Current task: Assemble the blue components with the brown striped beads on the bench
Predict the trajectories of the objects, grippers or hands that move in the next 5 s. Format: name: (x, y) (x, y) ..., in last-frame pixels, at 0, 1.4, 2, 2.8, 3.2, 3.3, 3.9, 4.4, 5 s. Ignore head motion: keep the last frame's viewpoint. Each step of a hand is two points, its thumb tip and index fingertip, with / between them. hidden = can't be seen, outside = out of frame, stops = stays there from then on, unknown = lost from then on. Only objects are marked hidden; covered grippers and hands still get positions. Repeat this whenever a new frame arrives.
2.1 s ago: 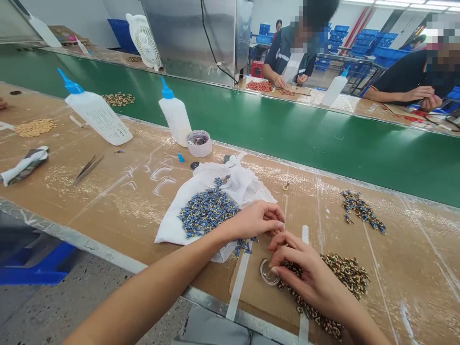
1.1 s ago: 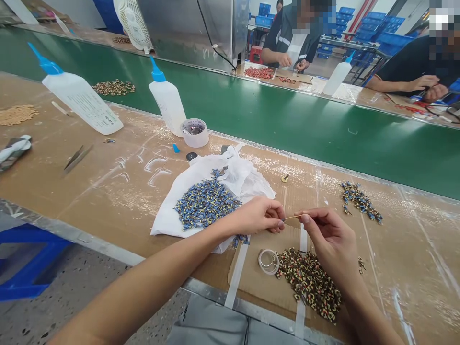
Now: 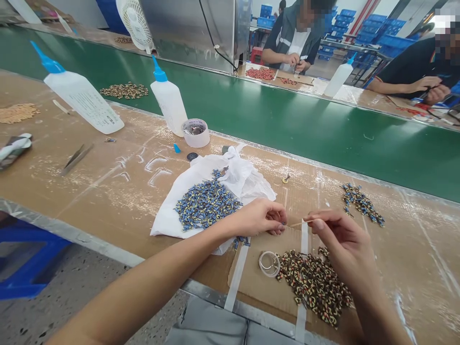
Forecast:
thin wooden glue stick: (296, 224) (268, 257) stops
small blue component: (284, 226) (283, 222) (283, 218) (287, 219) (286, 218) (285, 218) (284, 222) (285, 226) (289, 217)
brown striped bead: hidden hidden (285, 234) (292, 215) (291, 216) (290, 217) (287, 220) (288, 225) (292, 216)
left hand: (286, 230)/(286, 230) (287, 226)/(285, 223) (284, 224)/(284, 223) (287, 223)/(287, 224) (283, 220)/(284, 224) (282, 218)/(282, 223) (277, 221)/(279, 225) (277, 226)/(278, 232) (287, 219)/(284, 225)
right hand: (314, 226)/(311, 224) (296, 241)/(293, 245) (293, 236)/(288, 242) (296, 220)/(295, 222) (292, 221)/(291, 223) (292, 221)/(291, 223) (289, 225)/(290, 230) (288, 228)/(294, 235) (297, 219)/(296, 221)

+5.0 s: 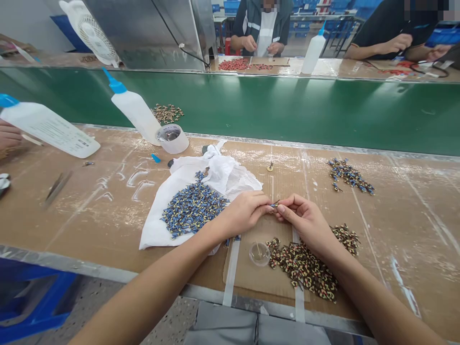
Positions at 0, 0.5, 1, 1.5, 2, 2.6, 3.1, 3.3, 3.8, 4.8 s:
small blue component: (273, 206) (272, 210) (273, 211) (272, 209) (273, 210) (274, 207) (274, 208) (274, 210) (275, 215) (268, 203)
brown striped bead: (276, 204) (275, 208) (276, 210) (275, 208) (276, 209) (277, 207) (277, 207) (277, 209) (277, 214) (273, 204)
left hand: (272, 209)/(271, 215) (267, 212)/(266, 222) (266, 217)/(270, 227) (271, 212)/(263, 223) (274, 215)/(272, 223) (272, 208)/(269, 222) (272, 211)/(266, 221) (270, 213)/(266, 221) (264, 218)/(265, 225) (267, 205)/(258, 217)
right hand: (279, 207)/(281, 209) (275, 210)/(278, 216) (275, 214)/(279, 222) (281, 210)/(274, 202) (279, 211)/(276, 210) (279, 209)/(277, 210) (279, 210)/(278, 212) (279, 211)/(279, 215) (278, 216)/(282, 224) (319, 189)/(314, 185)

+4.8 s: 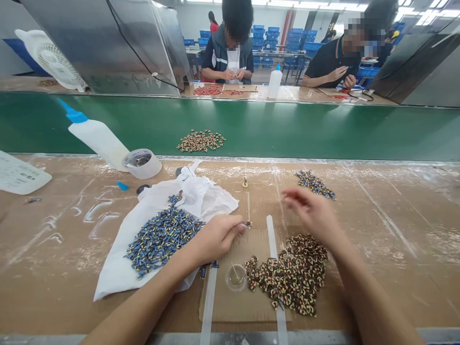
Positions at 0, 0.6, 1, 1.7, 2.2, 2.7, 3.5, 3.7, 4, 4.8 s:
small blue component: (244, 223) (242, 215) (242, 213) (245, 215) (246, 216) (245, 217) (246, 221) (246, 222) (246, 221) (251, 234)
brown striped bead: (249, 223) (245, 214) (244, 212) (248, 214) (248, 215) (248, 215) (250, 220) (249, 221) (250, 221) (254, 232)
assembled blue and brown piece: hidden hidden (274, 206) (270, 210) (268, 215) (265, 222) (266, 219) (262, 221) stops
left hand: (243, 226)/(236, 239) (243, 218)/(241, 234) (243, 218)/(243, 232) (245, 220)/(243, 236) (244, 220)/(244, 236) (245, 220)/(244, 236) (246, 226)/(237, 237) (246, 226)/(237, 238) (246, 226)/(238, 238) (242, 238)/(244, 245)
right hand: (288, 204)/(285, 200) (305, 194)/(305, 199) (280, 206)/(279, 213) (275, 211)/(276, 219) (274, 215)/(275, 224) (272, 220)/(272, 226) (272, 217)/(272, 223) (273, 217)/(272, 224) (270, 218)/(268, 220) (255, 234)/(258, 241)

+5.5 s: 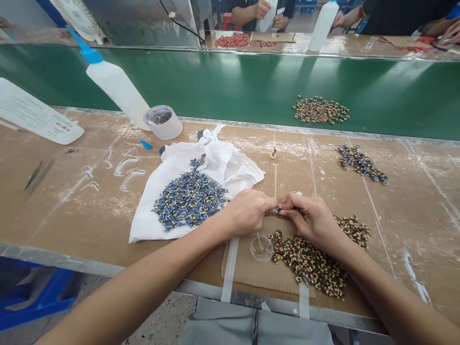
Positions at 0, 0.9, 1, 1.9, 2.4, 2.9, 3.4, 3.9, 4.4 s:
batch of brown striped beads: (321, 110) (321, 110) (321, 110) (321, 110) (377, 85) (397, 86) (449, 121) (449, 156) (453, 153)
left hand: (265, 211)/(268, 217) (270, 208)/(266, 218) (272, 207)/(266, 217) (343, 138)/(341, 115) (363, 111)/(356, 80) (387, 106)/(385, 89) (437, 121)/(424, 122) (425, 126)/(417, 117) (425, 134)/(434, 130)
right hand: (283, 210)/(284, 218) (281, 205)/(282, 211) (282, 204)/(282, 210) (383, 131)/(404, 107) (353, 113)/(374, 91) (377, 96)/(372, 95) (413, 123)/(406, 125) outside/(439, 132) outside/(421, 133)

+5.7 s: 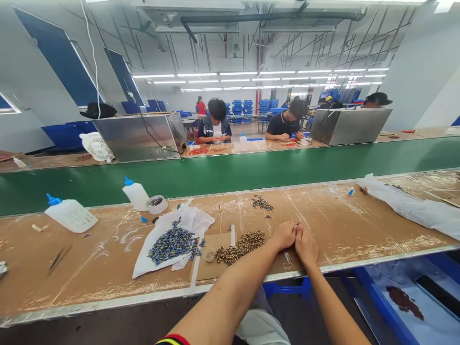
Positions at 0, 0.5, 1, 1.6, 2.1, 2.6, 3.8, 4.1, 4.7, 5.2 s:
batch of brown striped beads: (296, 233) (262, 253) (245, 234) (246, 234) (248, 230) (247, 225) stops
assembled blue and brown piece: hidden hidden hidden hidden (261, 240) (260, 243) (270, 233) (263, 230) stops
left hand: (298, 227)/(301, 226) (276, 244)/(280, 243) (237, 264)/(245, 244) (254, 267)/(239, 240) (255, 255)/(243, 236) (250, 252)/(240, 237) (252, 245)/(251, 233) (260, 235)/(262, 227) (259, 234)/(262, 231) (252, 236)/(255, 232)
right hand: (300, 227)/(297, 223) (275, 240)/(278, 234) (265, 239)/(270, 232) (274, 242)/(272, 233) (270, 243)/(268, 232) (261, 243)/(261, 240) (270, 233)/(269, 233) (267, 234)/(264, 232) stops

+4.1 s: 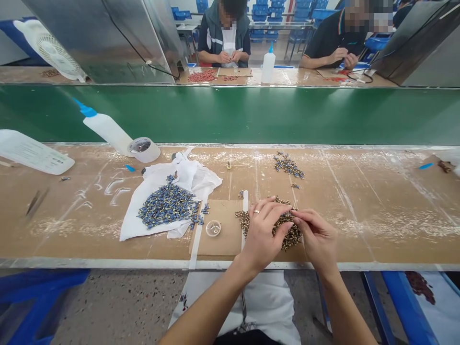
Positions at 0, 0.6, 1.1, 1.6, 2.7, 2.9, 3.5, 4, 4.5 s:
assembled blue and brown piece: (292, 213) (295, 220) (290, 218) (297, 170) hidden hidden hidden hidden hidden
assembled blue and brown piece: hidden hidden hidden hidden (281, 213) (283, 212) (281, 225) (284, 226) (292, 207)
left hand: (289, 223)/(293, 210) (290, 223)/(294, 219) (275, 222)/(280, 216) (258, 222)/(263, 219) (261, 225)/(266, 223) (267, 223)/(270, 219) (277, 227)/(280, 225) (278, 232)/(283, 227) (272, 230)/(274, 220)
right hand: (297, 219)/(292, 215) (300, 225)/(298, 219) (297, 226)/(294, 220) (297, 173)/(298, 167) (285, 214)/(283, 215) (288, 215)/(286, 218) (291, 231)/(290, 234) (293, 233)/(292, 234) (297, 211)/(299, 213)

